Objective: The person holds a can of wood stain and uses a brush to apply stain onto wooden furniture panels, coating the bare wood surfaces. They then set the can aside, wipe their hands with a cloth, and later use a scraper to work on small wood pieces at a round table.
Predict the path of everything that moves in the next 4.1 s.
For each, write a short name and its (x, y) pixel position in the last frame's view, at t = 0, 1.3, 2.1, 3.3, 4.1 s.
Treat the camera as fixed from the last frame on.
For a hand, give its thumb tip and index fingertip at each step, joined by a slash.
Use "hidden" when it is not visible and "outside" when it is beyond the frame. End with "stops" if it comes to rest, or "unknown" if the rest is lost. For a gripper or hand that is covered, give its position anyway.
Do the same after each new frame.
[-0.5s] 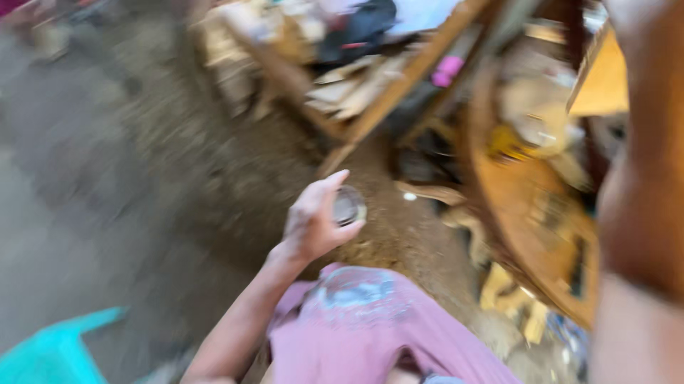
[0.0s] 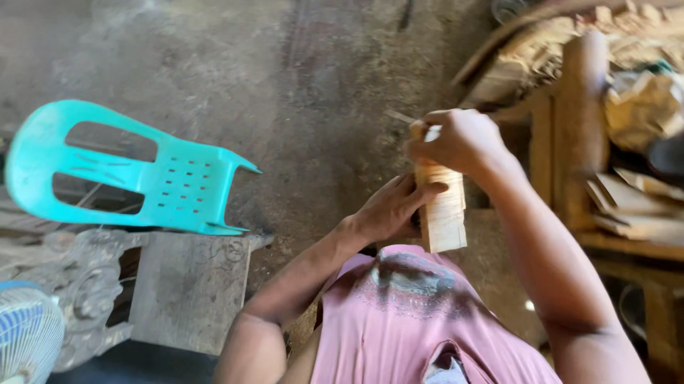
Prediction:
stack of thin wood pieces: (440, 197) outside outside outside outside
knife with dark handle: (411, 123) outside outside outside outside
left hand: (433, 233)/(447, 188) outside outside outside outside
right hand: (408, 150)/(424, 133) outside outside outside outside

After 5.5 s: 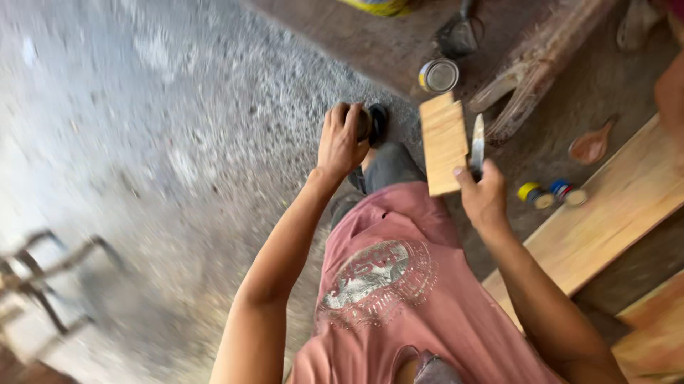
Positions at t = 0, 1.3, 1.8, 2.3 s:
small can of dark wood stain: (360, 124) (400, 59) (394, 53) (394, 53)
stack of thin wood pieces: (444, 144) (409, 165) (411, 172) (417, 150)
knife with dark handle: (477, 155) (418, 193) (418, 201) (420, 182)
dark flat metal scraper: (457, 37) (457, 37) (443, 95) (475, 59)
left hand: (360, 140)/(358, 101) (461, 15)/(452, 21) (443, 91)/(424, 78) (489, 36)/(474, 22)
right hand: (455, 167)/(465, 169) (404, 187)/(407, 188) (403, 193)/(403, 196) (410, 171)/(412, 169)

